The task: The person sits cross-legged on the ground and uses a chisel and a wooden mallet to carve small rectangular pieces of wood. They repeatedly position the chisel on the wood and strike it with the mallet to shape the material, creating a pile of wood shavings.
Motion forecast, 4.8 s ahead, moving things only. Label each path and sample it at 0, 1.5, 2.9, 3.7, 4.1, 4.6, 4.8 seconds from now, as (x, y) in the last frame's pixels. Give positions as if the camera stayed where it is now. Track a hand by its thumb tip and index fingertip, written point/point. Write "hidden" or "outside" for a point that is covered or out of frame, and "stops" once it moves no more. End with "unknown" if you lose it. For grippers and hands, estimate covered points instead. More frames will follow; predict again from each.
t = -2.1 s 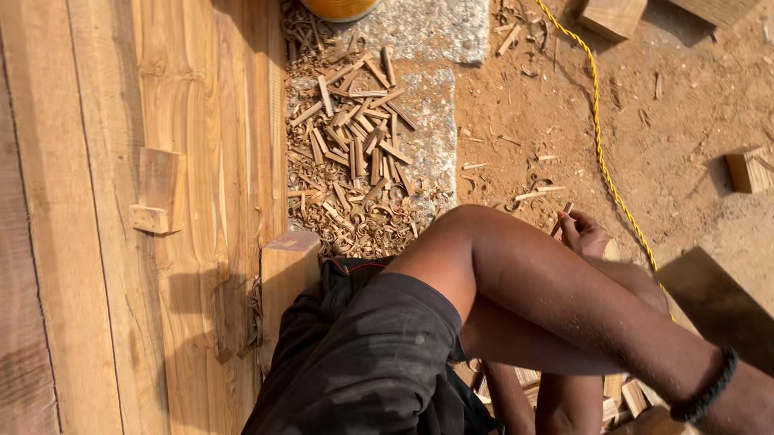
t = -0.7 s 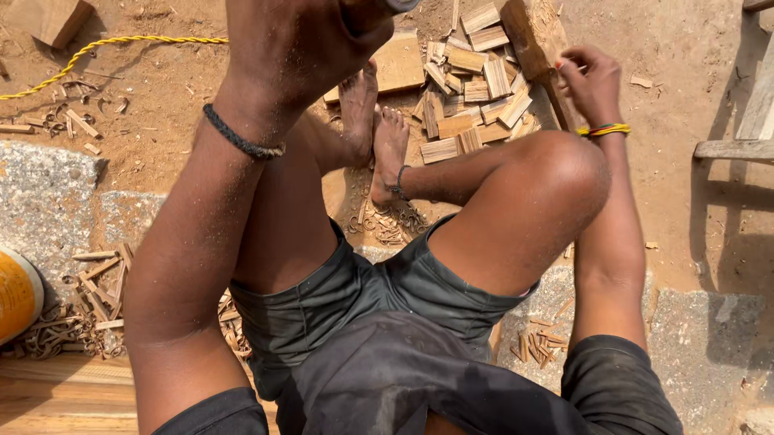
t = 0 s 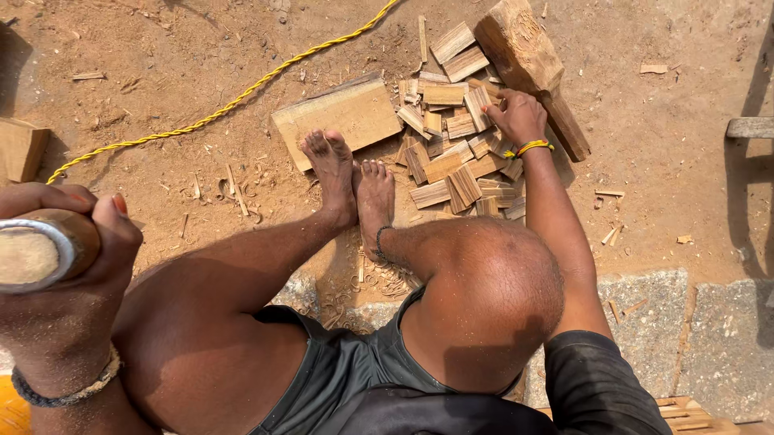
chisel with metal-ringed wooden handle: (54, 245) hidden hidden (66, 219) (58, 234) (46, 260) (62, 264)
small rectangular wood piece: (486, 89) (352, 177) (349, 191) (354, 167) stops
left hand: (133, 218)/(109, 237) (359, 213)/(328, 190) (370, 228)/(329, 184) (330, 182)/(341, 179) (348, 195)/(341, 186) (85, 234)/(56, 244) (101, 236)/(74, 245)
right hand: (484, 107)/(500, 94) (350, 163)/(347, 150) (344, 178)/(338, 165) (436, 181)/(453, 160) (443, 160)/(466, 139) (460, 128)/(475, 110) (500, 105)/(540, 75)

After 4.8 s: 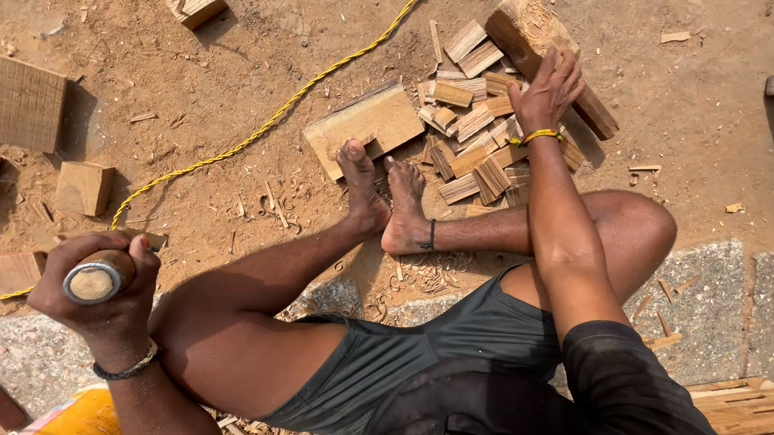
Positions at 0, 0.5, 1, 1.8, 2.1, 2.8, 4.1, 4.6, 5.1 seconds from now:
chisel with metal-ringed wooden handle: (111, 268) (214, 191) (396, 67) (437, 113) (390, 92) (406, 95) (400, 102) (394, 96) (388, 90)
large wooden mallet: (544, 58) (546, 68) (591, 46) (696, 145) (715, 170) (720, 169) (498, 116) (430, 128) (530, 109)
left hand: (143, 242)/(120, 251) (261, 168)/(233, 165) (429, 76)/(411, 60) (458, 127)/(451, 99) (418, 105)/(406, 83) (433, 100)/(415, 79) (428, 110)/(414, 88) (407, 132)/(399, 114) (417, 101)/(396, 74)
right hand: (512, 88)/(550, 51) (551, 121)/(580, 102) (561, 112)/(561, 114) (625, 164)/(672, 139) (638, 157)/(699, 139) (671, 154)/(698, 140) (507, 164)/(575, 103) (490, 159)/(502, 99) (504, 165)/(563, 111)

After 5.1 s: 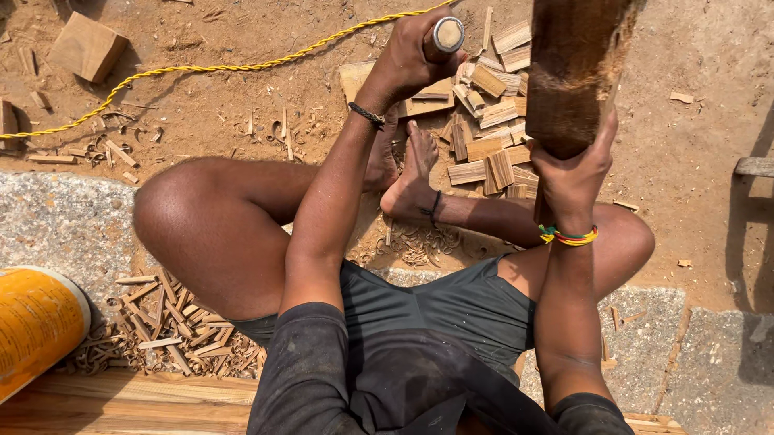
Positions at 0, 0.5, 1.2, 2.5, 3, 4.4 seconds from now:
chisel with metal-ringed wooden handle: (440, 42) (468, 86) (447, 78) (428, 56) (448, 60) (429, 58)
large wooden mallet: (573, 91) (583, 98) (577, 110) (604, 107) (591, 108) (525, 86)
left hand: (464, 61)/(452, 29) (477, 110)/(480, 77) (469, 95)/(461, 72) (454, 78)/(442, 42) (468, 76)/(457, 50) (444, 88)/(441, 57)
right hand: (529, 144)/(601, 101) (524, 150)/(600, 111) (530, 147)/(618, 109) (556, 159)/(638, 123) (544, 159)/(627, 124) (524, 145)/(588, 94)

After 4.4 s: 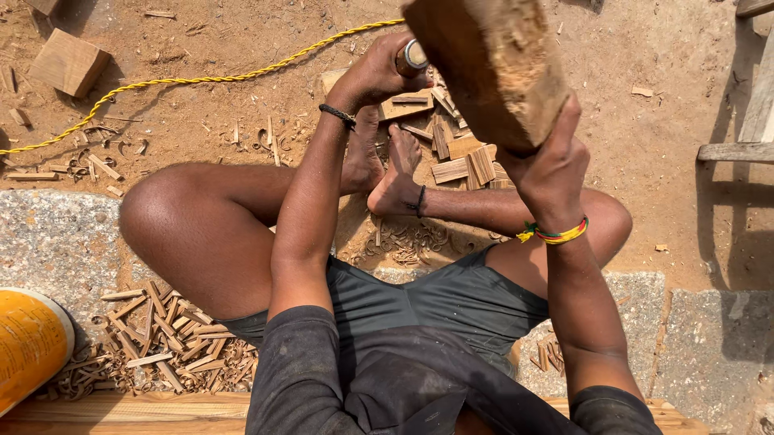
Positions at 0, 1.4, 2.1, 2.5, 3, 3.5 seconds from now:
chisel with metal-ringed wooden handle: (409, 59) (426, 67) (412, 44) (411, 41) (410, 44) (403, 44)
large wooden mallet: (502, 82) (536, 86) (520, 83) (517, 84) (513, 86) (549, 95)
left hand: (425, 88)/(420, 58) (442, 88)/(432, 62) (433, 69)/(425, 25) (435, 65)/(423, 21) (433, 66)/(420, 19) (426, 66)/(412, 24)
right hand: (503, 139)/(560, 87) (507, 137)/(575, 99) (494, 131)/(562, 90) (491, 132)/(557, 92) (490, 134)/(551, 93) (511, 143)/(573, 110)

